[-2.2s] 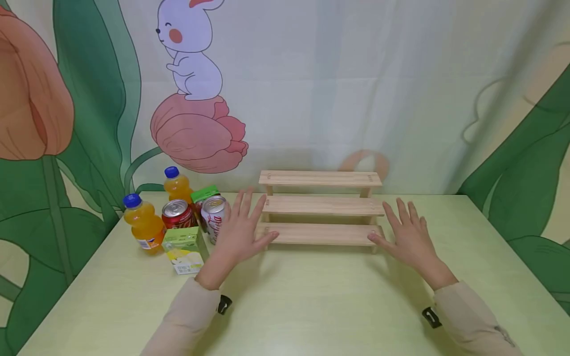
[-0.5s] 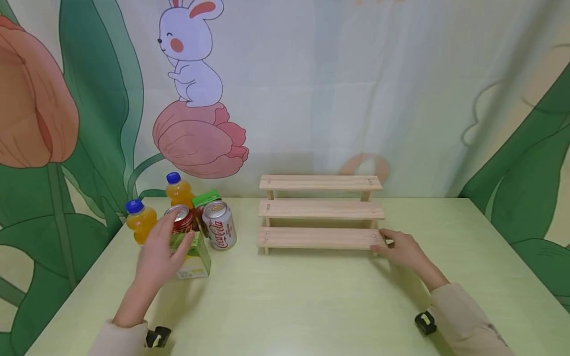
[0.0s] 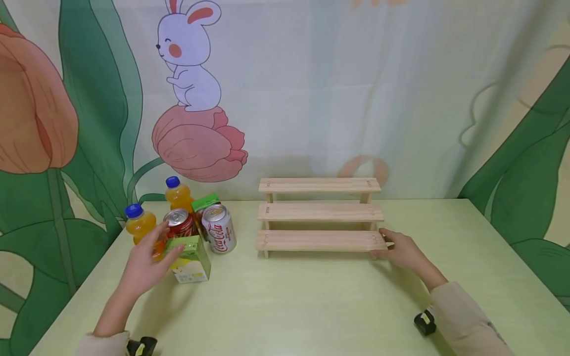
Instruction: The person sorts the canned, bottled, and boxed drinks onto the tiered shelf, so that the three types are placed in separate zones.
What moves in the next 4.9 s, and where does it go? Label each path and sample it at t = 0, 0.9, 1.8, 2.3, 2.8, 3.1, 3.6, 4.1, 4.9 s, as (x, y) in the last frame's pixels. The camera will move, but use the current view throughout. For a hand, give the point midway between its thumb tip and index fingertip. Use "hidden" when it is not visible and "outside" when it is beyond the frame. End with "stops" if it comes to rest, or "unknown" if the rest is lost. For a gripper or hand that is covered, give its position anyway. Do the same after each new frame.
light green and yellow pear juice carton: (190, 259) (189, 261) (192, 262) (200, 254) (214, 246) (222, 242) (237, 232) (249, 225) (269, 215)
left hand: (185, 229) (188, 241) (192, 243) (199, 237) (210, 230) (218, 226) (235, 216) (248, 209) (265, 199)

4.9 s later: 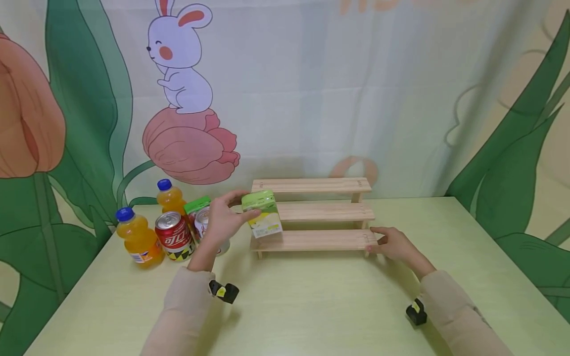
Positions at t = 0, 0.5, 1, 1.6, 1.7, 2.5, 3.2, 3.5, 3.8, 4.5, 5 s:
light green and yellow pear juice carton: (263, 215) (278, 205) (288, 198) (299, 190) (303, 188) (323, 173) (327, 173) (330, 173) (330, 172) (329, 168) (328, 167)
left hand: (259, 200) (272, 192) (284, 186) (293, 179) (297, 177) (316, 164) (321, 164) (324, 163) (322, 164) (319, 162) (319, 160)

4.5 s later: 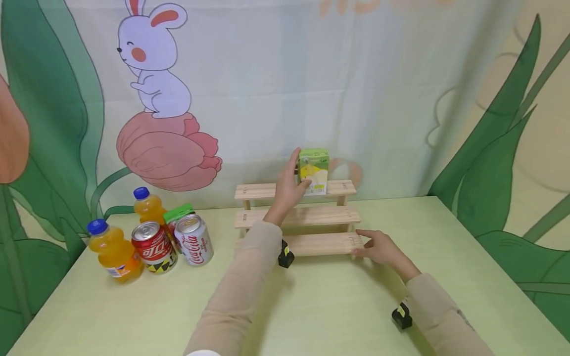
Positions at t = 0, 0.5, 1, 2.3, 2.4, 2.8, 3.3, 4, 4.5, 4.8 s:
left hand: (304, 165) (304, 163) (302, 163) (292, 179) (291, 180) (290, 184) (285, 189) (268, 194) (252, 195) (243, 195)

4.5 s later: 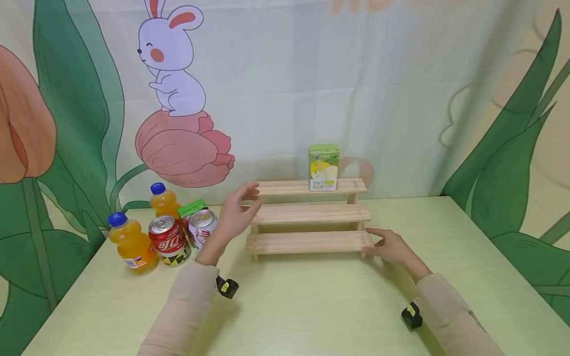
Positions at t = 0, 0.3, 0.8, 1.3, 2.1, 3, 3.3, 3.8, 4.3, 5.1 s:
left hand: (263, 192) (254, 192) (238, 193) (227, 196) (203, 196) (187, 191) (189, 194) (193, 202) (196, 209) (196, 212)

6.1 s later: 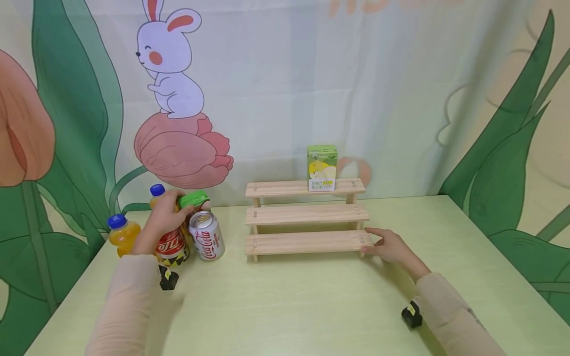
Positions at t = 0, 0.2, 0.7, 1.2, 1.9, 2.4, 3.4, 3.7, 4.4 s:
green and red apple juice carton: (196, 208) (195, 206) (198, 199) (199, 192) (206, 182) (212, 182) (234, 179) (239, 178) (253, 175)
left hand: (197, 200) (197, 197) (197, 190) (198, 184) (203, 175) (210, 174) (230, 170) (235, 169) (247, 166)

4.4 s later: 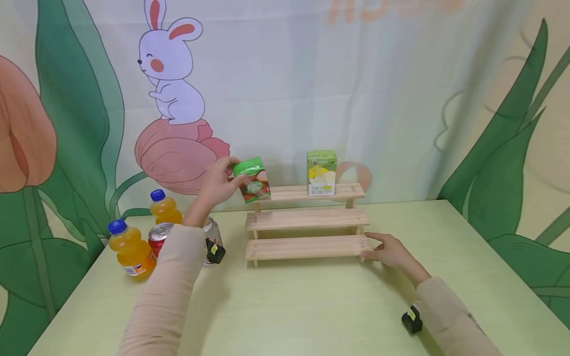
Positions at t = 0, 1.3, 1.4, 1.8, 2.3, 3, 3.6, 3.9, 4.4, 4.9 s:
green and red apple juice carton: (253, 180) (261, 178) (260, 178) (263, 176) (265, 176) (268, 175) (278, 172) (282, 172) (289, 174) (289, 174)
left hand: (247, 171) (255, 164) (255, 163) (257, 161) (260, 161) (263, 166) (272, 162) (276, 161) (282, 163) (280, 163)

